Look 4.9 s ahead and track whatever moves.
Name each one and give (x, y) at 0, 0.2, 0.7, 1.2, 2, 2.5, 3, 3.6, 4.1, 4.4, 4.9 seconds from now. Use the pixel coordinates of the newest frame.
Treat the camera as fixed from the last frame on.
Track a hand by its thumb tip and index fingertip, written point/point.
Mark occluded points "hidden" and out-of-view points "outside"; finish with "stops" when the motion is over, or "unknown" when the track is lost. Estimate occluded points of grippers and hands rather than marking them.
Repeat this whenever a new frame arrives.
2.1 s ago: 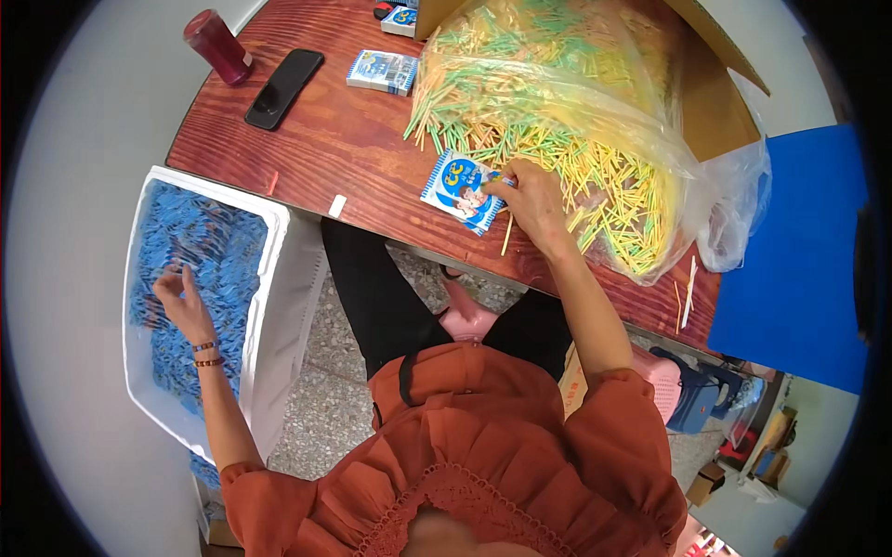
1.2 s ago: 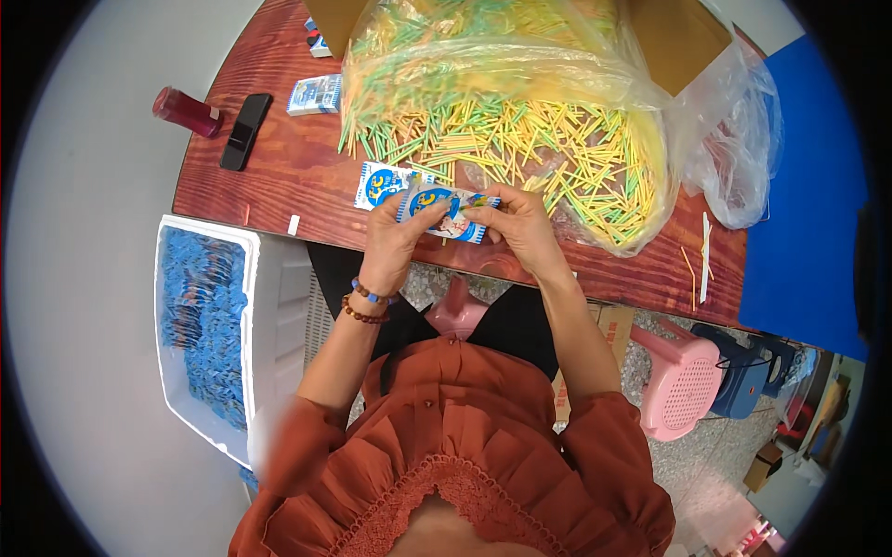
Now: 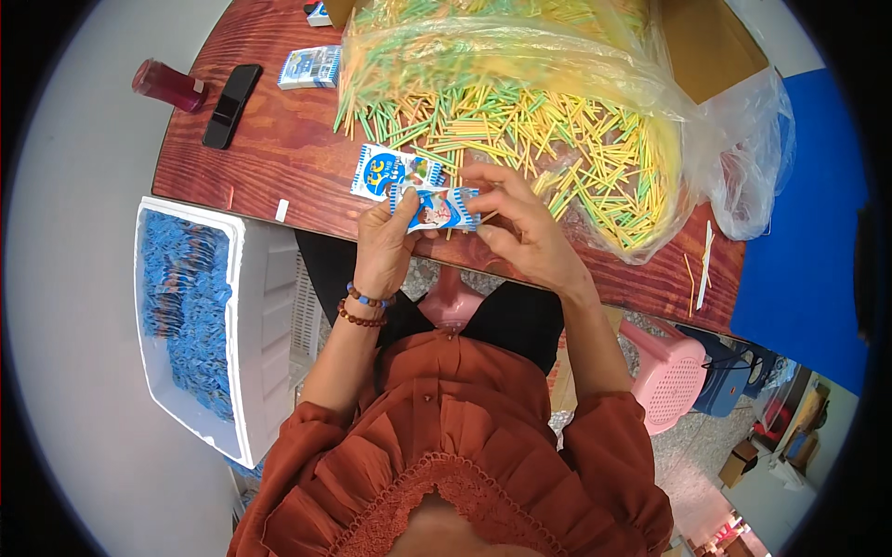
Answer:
blue and white candy packet: (433, 209) (428, 216) (410, 210) (412, 208) (462, 175) (479, 169) (483, 169) (495, 165) (475, 137) (438, 130) (318, 95)
bunch of green and yellow candy sticks: hidden hidden hidden hidden (555, 131) (577, 145) (572, 153) (540, 152) hidden hidden hidden
left hand: (410, 189)/(427, 196) (400, 193)/(421, 201) (381, 198)/(400, 199) (384, 196)/(404, 190) (434, 164)/(450, 168) (450, 157)/(472, 163) (459, 162)/(484, 166) (467, 152)/(492, 150) (441, 134)/(469, 118) (426, 136)/(435, 119) (299, 125)/(294, 117)
right hand: (485, 230)/(470, 211) (483, 224)/(471, 211) (474, 136)/(477, 119) (491, 135)/(494, 119) (551, 124)/(539, 115) (586, 133)/(567, 122) (568, 146)/(558, 131) (566, 131)/(520, 114) (523, 120)/(517, 96) (457, 127)/(451, 120) (327, 78)/(335, 82)

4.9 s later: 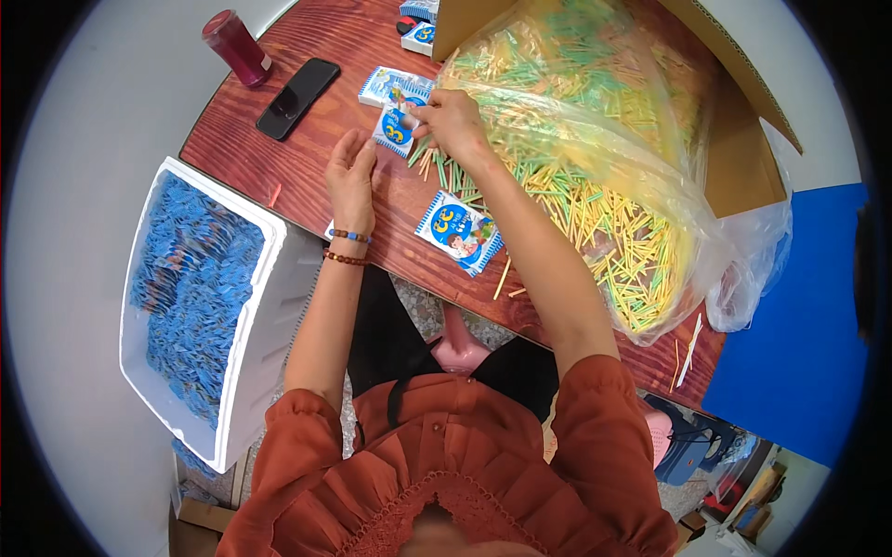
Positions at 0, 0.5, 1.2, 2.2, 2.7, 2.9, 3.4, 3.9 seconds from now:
blue and white candy packet: (461, 231) (461, 228) (498, 235) (527, 249) (531, 261) (530, 264) (519, 252) (506, 246)
left hand: (369, 144)/(361, 132) (421, 178)/(413, 164) (485, 219)/(486, 212) (493, 217)/(509, 227) (502, 227)/(512, 232) (504, 233)/(514, 237) (490, 222)/(499, 230) (475, 218)/(487, 224)
right hand: (412, 107)/(416, 113) (486, 219)/(502, 210) (513, 235)/(507, 222) (575, 276)/(575, 264) (534, 292)/(531, 273) (534, 293)/(531, 271) (611, 209)/(609, 205) (593, 198)/(600, 202)

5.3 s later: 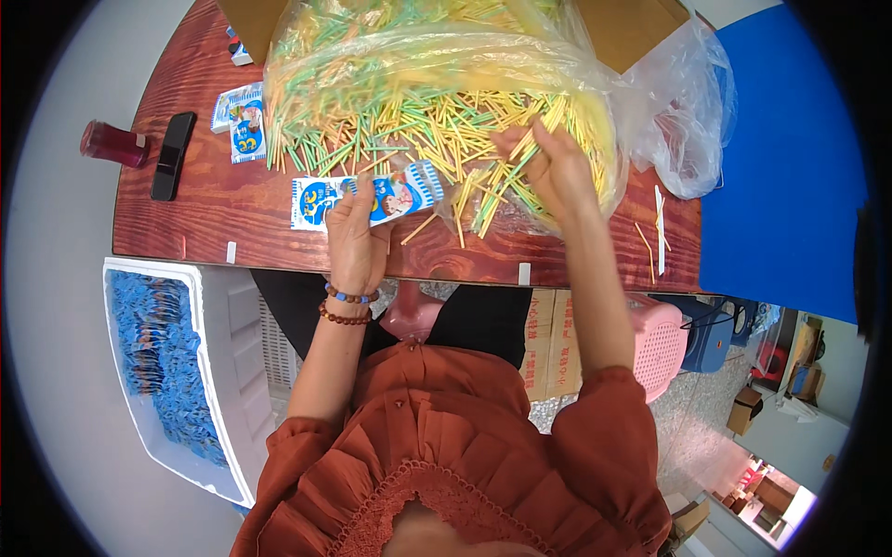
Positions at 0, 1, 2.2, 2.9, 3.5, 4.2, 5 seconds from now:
blue and white candy packet: (396, 194) (413, 188) (384, 186) (343, 170) (288, 154) (250, 137) (250, 137)
blue and white candy packet: (322, 201) (322, 201) (322, 201) (322, 201) (322, 201) (322, 201) (323, 181)
bunch of yellow candy sticks: (537, 136) (482, 160) (417, 166) hidden hidden hidden hidden
left hand: (361, 181)/(383, 184) (379, 171)/(406, 167) (348, 178)/(376, 167) (313, 174)/(337, 156) (258, 187)/(283, 149) (259, 171)/(253, 160) (295, 178)/(289, 164)
right hand: (540, 121)/(525, 120) (464, 158)/(438, 146) (490, 171)/(488, 165) (387, 154)/(390, 132) (307, 144)/(299, 141) (284, 108)/(291, 99) (350, 147)/(351, 147)

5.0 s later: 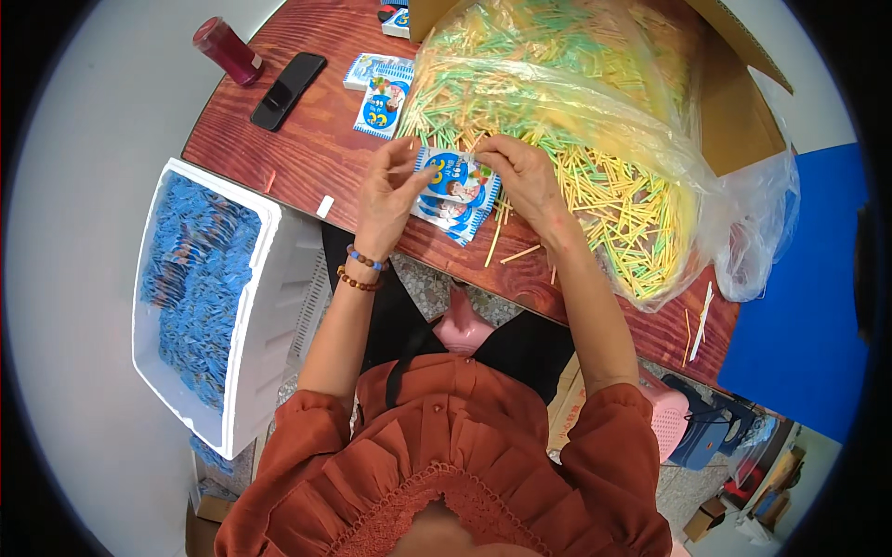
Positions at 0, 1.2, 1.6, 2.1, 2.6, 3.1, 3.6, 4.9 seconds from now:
blue and white candy packet: (457, 177) (514, 214) (522, 209) (522, 222) (517, 218) (515, 218) (522, 222) (550, 224)
left hand: (423, 162)/(419, 146) (474, 190)/(480, 189) (479, 188)/(489, 196) (482, 197)/(490, 205) (477, 196)/(486, 201) (474, 198)/(484, 200) (484, 200)/(493, 201) (523, 205)/(536, 216)
right hand: (485, 156)/(483, 156) (528, 202)/(519, 202) (534, 242)/(539, 213) (605, 210)/(594, 202) (652, 142)/(654, 132) (633, 152)/(633, 147) (633, 182)/(634, 179) (642, 224)/(627, 208)

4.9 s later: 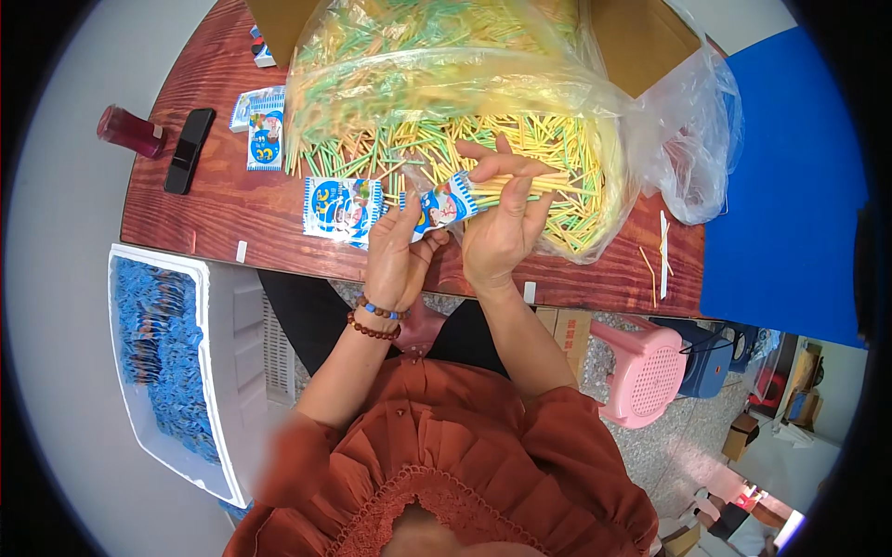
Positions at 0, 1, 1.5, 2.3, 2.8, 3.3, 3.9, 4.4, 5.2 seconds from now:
blue and white candy packet: (439, 206) (404, 170) (353, 156) (262, 146) stops
blue and white candy packet: (343, 209) (343, 209) (343, 209) (343, 209) (339, 193) (374, 204) (401, 204) (415, 216) (425, 228)
left hand: (411, 195)/(429, 201) (375, 173)/(397, 155) (318, 170)/(336, 149) (259, 170)/(254, 163) (274, 182)/(271, 168) (357, 189)/(361, 188) (368, 191)/(381, 196) (388, 195)/(405, 209) (393, 209)/(409, 218)
right hand: (525, 176)/(508, 164) (426, 173)/(442, 112) (371, 147)/(363, 144) (306, 138)/(317, 123) (364, 170)/(373, 169) (399, 194)/(395, 185) (463, 189)/(456, 179) (435, 250)/(426, 227) (528, 147)/(534, 129)

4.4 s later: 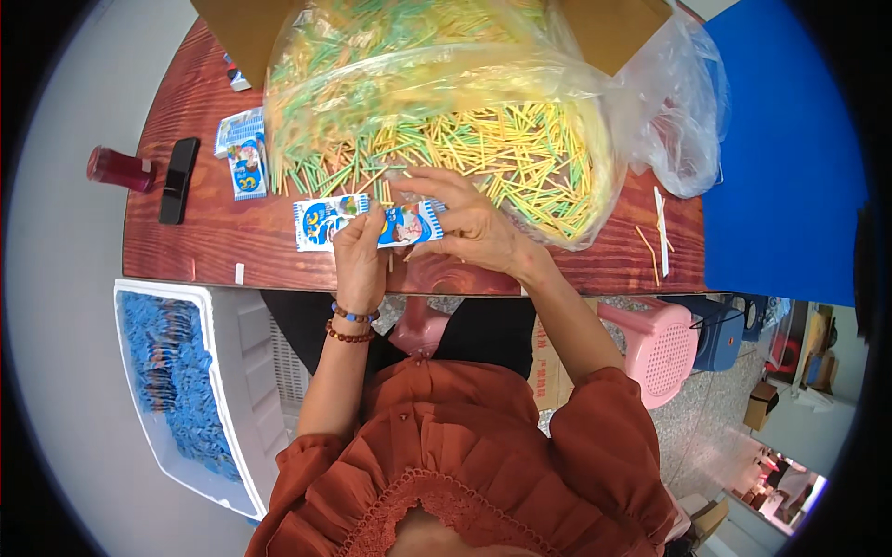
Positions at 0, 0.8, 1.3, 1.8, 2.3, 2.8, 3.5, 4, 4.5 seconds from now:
blue and white candy packet: (403, 223) (415, 233) (414, 232) (412, 230) (439, 150) (412, 149) (414, 183) (392, 194) (380, 186)
bunch of yellow candy sticks: hidden hidden hidden (524, 130) (457, 203) (483, 146) (515, 148) (445, 157) (429, 149)
left hand: (376, 204)/(394, 215) (382, 217)/(399, 225) (385, 215)/(398, 229) (381, 213)/(394, 220) (402, 130)/(426, 134) (375, 141)/(396, 135) (378, 176)/(400, 174) (370, 179)/(396, 173) (360, 177)/(390, 165)
right hand: (426, 254)/(415, 232) (513, 139)/(518, 120) (515, 131)/(515, 119) (517, 122)/(513, 126) (455, 195)/(443, 198) (467, 144)/(456, 147) (518, 132)/(494, 128) (431, 154)/(406, 135) (415, 148)/(395, 126)

